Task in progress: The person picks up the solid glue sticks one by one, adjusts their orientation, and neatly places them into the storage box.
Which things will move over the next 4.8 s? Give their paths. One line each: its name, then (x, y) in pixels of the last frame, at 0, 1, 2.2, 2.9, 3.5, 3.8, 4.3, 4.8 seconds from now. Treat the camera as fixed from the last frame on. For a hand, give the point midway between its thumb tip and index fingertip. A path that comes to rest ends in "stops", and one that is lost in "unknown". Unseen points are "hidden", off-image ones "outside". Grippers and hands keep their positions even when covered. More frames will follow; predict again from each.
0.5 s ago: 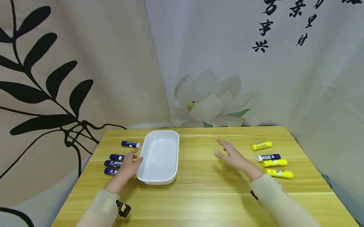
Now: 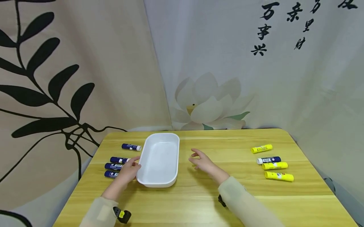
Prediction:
white plastic storage box: (159, 160) (163, 160) (167, 158) (189, 152) (201, 153) stops
left hand: (136, 161) (138, 157) (138, 169) (158, 152) (170, 148) stops
right hand: (187, 153) (178, 158) (187, 137) (213, 145) (225, 151) (225, 152) (225, 152) (228, 149)

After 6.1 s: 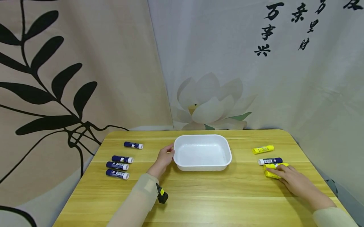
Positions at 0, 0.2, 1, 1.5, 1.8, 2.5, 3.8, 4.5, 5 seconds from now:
yellow glue stick: (279, 176) (274, 171) (253, 157) (237, 153) (224, 149) (205, 147) (183, 156) stops
right hand: (268, 173) (266, 169) (248, 150) (234, 146) (222, 142) (202, 141) (178, 151) (179, 147) (193, 146)

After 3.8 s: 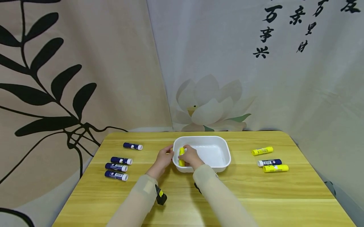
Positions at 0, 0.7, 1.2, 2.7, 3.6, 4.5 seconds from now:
yellow glue stick: (276, 168) (276, 168) (276, 168) (275, 169) (276, 171) (257, 159)
right hand: (178, 153) (178, 149) (192, 148) (265, 168) (266, 169) (252, 154)

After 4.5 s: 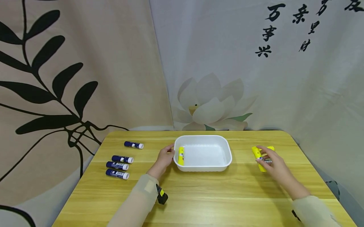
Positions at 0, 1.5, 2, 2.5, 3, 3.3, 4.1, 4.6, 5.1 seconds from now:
yellow glue stick: (259, 159) (206, 149) (197, 153) (192, 155) (189, 157) stops
right hand: (253, 153) (201, 143) (191, 147) (186, 150) (183, 151) (182, 151) (189, 147) (207, 147) (240, 147)

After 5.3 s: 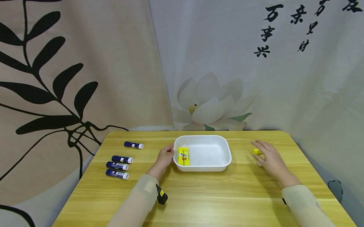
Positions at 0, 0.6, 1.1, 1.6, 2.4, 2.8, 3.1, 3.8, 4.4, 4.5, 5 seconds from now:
yellow glue stick: (263, 150) (263, 150) (263, 151) (259, 148) (242, 143) (232, 144) (225, 145) (210, 150) (197, 154) (196, 155) (193, 156)
right hand: (247, 149) (255, 149) (254, 151) (254, 146) (237, 138) (228, 139) (220, 139) (205, 144) (191, 148) (190, 150) (187, 151)

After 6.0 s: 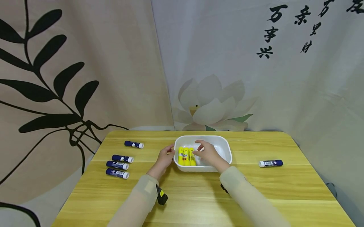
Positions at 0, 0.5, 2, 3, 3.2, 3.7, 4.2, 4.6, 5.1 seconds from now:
blue and white glue stick: (271, 163) (271, 163) (269, 163) (255, 155) (252, 154) (239, 149) (220, 151) (209, 153) (201, 157)
right hand: (191, 147) (210, 151) (261, 161) (248, 150) (246, 147) (238, 141) (217, 143) (204, 146) (195, 152)

